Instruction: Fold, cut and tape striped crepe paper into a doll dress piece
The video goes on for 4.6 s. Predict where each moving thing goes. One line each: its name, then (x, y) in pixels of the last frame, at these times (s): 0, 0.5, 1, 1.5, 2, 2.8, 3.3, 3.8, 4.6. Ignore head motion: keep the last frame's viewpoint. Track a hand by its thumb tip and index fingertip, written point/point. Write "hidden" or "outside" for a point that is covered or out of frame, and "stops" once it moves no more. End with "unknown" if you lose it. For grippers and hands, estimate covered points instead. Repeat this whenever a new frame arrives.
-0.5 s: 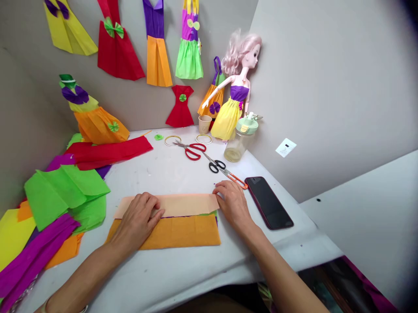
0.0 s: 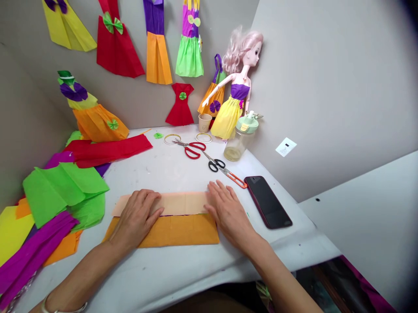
left hand: (161, 207)/(161, 200) (156, 209)/(173, 198) (155, 210)/(172, 195) (155, 211)/(172, 195) (166, 216)/(176, 196) (178, 226)/(166, 189) (146, 219)/(136, 189) (148, 219)/(137, 190) (154, 229)/(153, 198)
right hand: (210, 203)/(209, 188) (203, 211)/(208, 195) (218, 194)/(213, 195) (224, 187)/(218, 189) (174, 222)/(181, 195) (181, 217)/(182, 194) (180, 217)/(181, 193) (180, 217)/(182, 193) (182, 225)/(182, 199)

